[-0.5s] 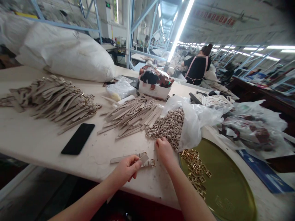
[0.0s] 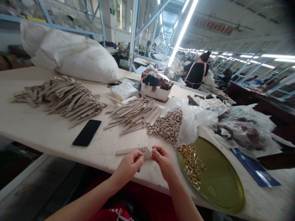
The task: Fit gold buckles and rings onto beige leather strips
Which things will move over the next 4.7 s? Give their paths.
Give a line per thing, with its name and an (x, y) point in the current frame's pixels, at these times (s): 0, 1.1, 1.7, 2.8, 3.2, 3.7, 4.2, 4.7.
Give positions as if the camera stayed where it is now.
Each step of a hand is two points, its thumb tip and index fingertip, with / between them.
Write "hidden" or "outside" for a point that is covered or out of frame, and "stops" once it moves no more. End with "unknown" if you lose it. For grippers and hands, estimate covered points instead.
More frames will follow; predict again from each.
beige leather strip with gold buckle: (144, 156) (149, 164) (143, 169) (137, 188) (138, 189) (139, 188) (137, 194) (135, 197)
small beige leather ring: (152, 151) (150, 162) (144, 169) hidden hidden hidden hidden hidden
left hand: (144, 157)/(144, 162) (148, 167)/(148, 170) (144, 167)/(142, 163) (138, 190)/(137, 192) (142, 191)/(139, 195) (143, 190)/(142, 194) (140, 193)/(136, 197) (141, 200)/(134, 203)
right hand: (154, 151)/(152, 148) (147, 164)/(149, 163) (146, 170)/(142, 165) (143, 184)/(143, 182) (144, 189)/(144, 189) (144, 189)/(142, 192) (142, 193)/(140, 197) (142, 193)/(139, 195)

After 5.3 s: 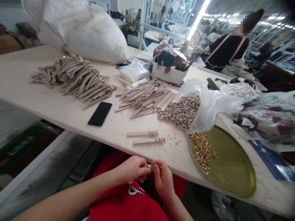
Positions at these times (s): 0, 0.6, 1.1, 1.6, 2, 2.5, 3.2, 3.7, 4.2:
beige leather strip with gold buckle: (149, 167) (152, 142) (144, 142) (142, 141) stops
beige leather strip: hidden hidden hidden (140, 113) (151, 152) (153, 161) (151, 160) (141, 161) (139, 154)
gold buckle: hidden hidden hidden hidden hidden hidden (197, 144) (174, 138) hidden
left hand: (153, 171)/(147, 174) (153, 143)/(150, 148) (143, 113)/(142, 111) (138, 119)/(138, 119) (142, 157)/(140, 156) (161, 146)/(159, 148) (159, 148)/(161, 149) (152, 145)/(155, 147) (150, 143)/(151, 142)
right hand: (155, 166)/(152, 165) (157, 140)/(153, 140) (164, 130)/(162, 131) (145, 140)/(147, 131) (172, 143)/(170, 148) (169, 165)/(169, 168) (196, 147)/(197, 148) (178, 137)/(175, 138) (167, 121)/(168, 121)

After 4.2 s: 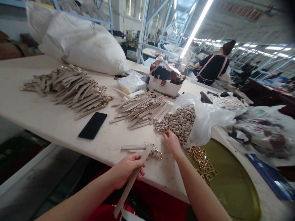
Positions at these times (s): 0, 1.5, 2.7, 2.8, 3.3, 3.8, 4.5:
beige leather strip: (134, 176) (147, 167) (153, 166) (152, 171) (149, 181) (153, 174) (154, 179)
gold buckle: hidden hidden (163, 166) (163, 168) (151, 183) (148, 175) (150, 184)
small beige leather ring: (165, 133) (157, 157) hidden hidden hidden hidden hidden
left hand: (147, 163)/(147, 160) (146, 171)/(145, 177) (151, 171)/(149, 177) (149, 174)/(149, 181) (152, 183)/(146, 192) (151, 180)/(149, 182) (150, 182)/(145, 191)
right hand: (164, 135)/(165, 135) (159, 159)/(158, 161) (165, 167)/(165, 158) (166, 167)/(165, 159) (154, 174)/(153, 169) (152, 177)/(150, 172) (155, 183)/(152, 178)

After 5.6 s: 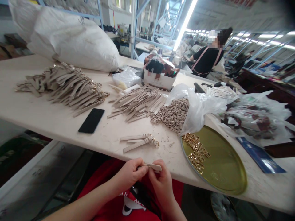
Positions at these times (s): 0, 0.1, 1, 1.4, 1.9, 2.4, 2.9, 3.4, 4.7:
beige leather strip: (152, 166) (151, 164) (147, 147) (145, 149) (148, 155) (144, 151) (144, 162) (141, 167) (140, 137)
gold buckle: (145, 165) (144, 163) hidden hidden hidden (146, 154) (146, 164) (154, 161) hidden
small beige leather ring: hidden hidden (162, 132) (148, 144) (149, 154) (147, 149) hidden hidden hidden
left hand: (148, 168)/(142, 174) (150, 167)/(141, 172) (148, 147)/(144, 152) (145, 151)/(141, 156) (147, 155)/(145, 162) (143, 153)/(143, 150) (142, 163)/(141, 157) (143, 176)/(142, 171) (141, 142)/(137, 146)
right hand: (149, 168)/(151, 170) (149, 166)/(151, 169) (162, 132)/(161, 134) (150, 151)/(148, 144) (151, 152)/(148, 149) (151, 150)/(147, 151) (145, 160)/(141, 162) (147, 164)/(149, 164) (142, 137)/(140, 138)

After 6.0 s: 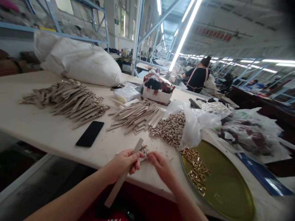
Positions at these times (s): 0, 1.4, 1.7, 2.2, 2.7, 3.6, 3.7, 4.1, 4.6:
beige leather strip: (124, 173) (144, 181) (149, 175) (147, 161) (155, 166) (141, 171) (142, 172) (142, 175) (142, 171)
gold buckle: hidden hidden hidden (185, 154) (177, 162) (145, 176) (146, 174) (149, 170) (150, 166)
left hand: (143, 155)/(144, 158) (144, 186)/(143, 203) (149, 182)/(146, 191) (148, 163)/(146, 172) (155, 168)/(152, 176) (144, 178)/(142, 183) (144, 179)/(143, 184) (141, 178)/(138, 188) (141, 174)/(138, 182)
right hand: (150, 156)/(147, 160) (151, 176)/(150, 172) (148, 178)/(149, 175) (182, 159)/(181, 158) (179, 158)/(178, 160) (144, 182)/(143, 171) (145, 179)/(145, 176) (150, 169)/(151, 166) (151, 166)/(151, 164)

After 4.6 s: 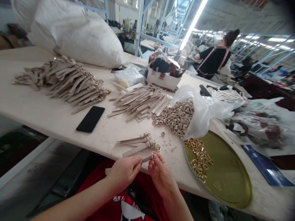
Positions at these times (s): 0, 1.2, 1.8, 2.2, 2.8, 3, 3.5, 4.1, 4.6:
beige leather strip: (145, 160) (150, 178) (151, 162) (151, 144) (151, 149) (151, 156) (148, 165) (148, 156) (147, 160)
gold buckle: (153, 155) (141, 177) (144, 160) hidden hidden hidden hidden hidden hidden
small beige leather ring: (163, 134) (163, 134) (163, 134) (163, 132) (159, 147) (157, 151) (155, 158) (151, 154) (150, 159)
left hand: (143, 163)/(140, 170) (145, 182)/(141, 187) (151, 166)/(143, 166) (152, 146)/(150, 150) (151, 152)/(150, 156) (147, 159)/(146, 164) (144, 169)/(145, 176) (149, 159)/(149, 165) (148, 159)/(146, 154)
right hand: (154, 155)/(154, 154) (146, 181)/(148, 182) (149, 167)/(149, 171) (164, 130)/(165, 132) (161, 148)/(162, 150) (160, 152)/(158, 155) (157, 161)/(154, 158) (151, 154)/(147, 155) (152, 158)/(149, 156)

